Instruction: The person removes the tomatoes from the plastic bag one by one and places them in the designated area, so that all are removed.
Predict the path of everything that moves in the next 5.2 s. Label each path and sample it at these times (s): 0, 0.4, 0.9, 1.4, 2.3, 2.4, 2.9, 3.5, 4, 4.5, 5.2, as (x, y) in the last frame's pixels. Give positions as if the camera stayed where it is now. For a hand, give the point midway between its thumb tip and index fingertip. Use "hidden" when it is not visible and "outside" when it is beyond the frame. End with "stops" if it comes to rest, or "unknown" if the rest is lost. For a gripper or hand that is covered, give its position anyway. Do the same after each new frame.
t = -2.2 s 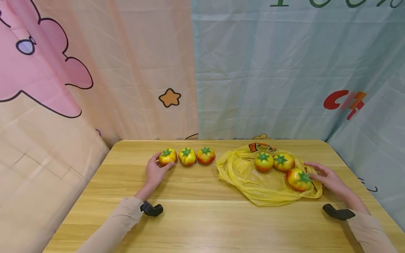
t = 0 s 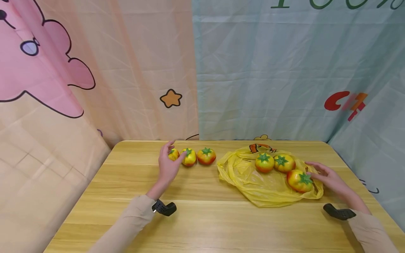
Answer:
yellow-red tomato: (265, 163) (265, 163) (265, 163) (265, 163) (265, 163) (265, 163) (264, 162) (265, 162) (265, 162) (263, 160) (257, 156)
left hand: (179, 146) (197, 142) (218, 144) (236, 147) (259, 156) (260, 156) (263, 158) (264, 161) (265, 161) (264, 160) (256, 157)

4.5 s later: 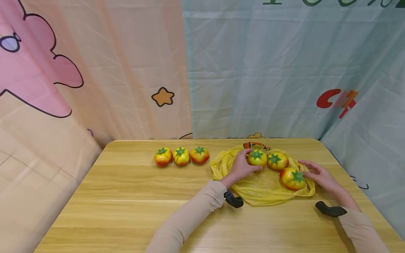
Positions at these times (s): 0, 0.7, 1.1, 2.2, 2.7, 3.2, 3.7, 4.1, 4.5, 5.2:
yellow-red tomato: (257, 159) (250, 155) (239, 155) (205, 155) (187, 155) (171, 156) (174, 163) (181, 166) (189, 169) (197, 171)
left hand: (257, 159) (249, 155) (239, 156) (204, 156) (185, 156) (169, 157) (172, 165) (179, 168) (187, 171) (195, 171)

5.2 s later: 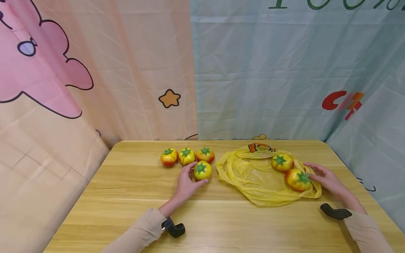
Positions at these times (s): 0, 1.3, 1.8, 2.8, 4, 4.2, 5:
left hand: (201, 172) (202, 172) (204, 167) (235, 163) (269, 170) (276, 172) (293, 176)

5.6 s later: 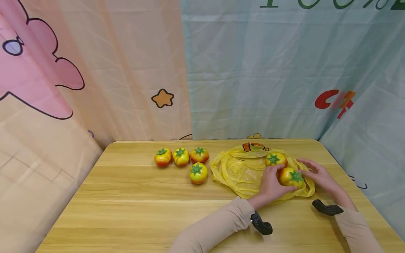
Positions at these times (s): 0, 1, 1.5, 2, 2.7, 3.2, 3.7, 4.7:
yellow-red tomato: (292, 179) (291, 180) (290, 179) (288, 177) (272, 175) (256, 175) (234, 172) (192, 171)
left hand: (291, 178) (289, 181) (288, 180) (287, 178) (270, 176) (254, 175) (232, 173) (188, 173)

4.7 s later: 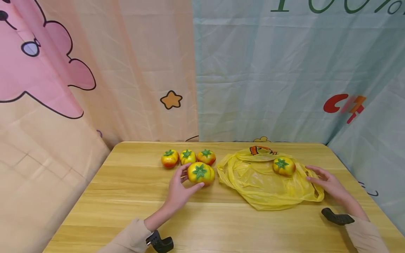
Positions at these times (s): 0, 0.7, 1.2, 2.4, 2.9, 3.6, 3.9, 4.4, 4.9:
yellow-red tomato: (199, 173) (182, 176) (183, 176) stops
left hand: (195, 174) (178, 177) (179, 177) (181, 176) (180, 176) (182, 172) (191, 171) (210, 170) (232, 166)

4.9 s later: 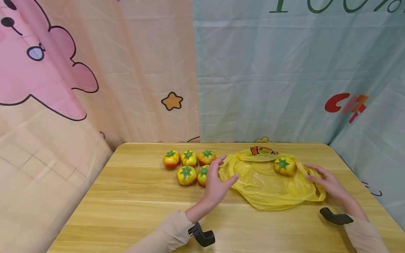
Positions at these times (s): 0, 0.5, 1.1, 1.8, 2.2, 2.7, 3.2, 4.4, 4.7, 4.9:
left hand: (232, 166) (249, 165) (265, 162) (277, 162) (281, 162) (282, 164) stops

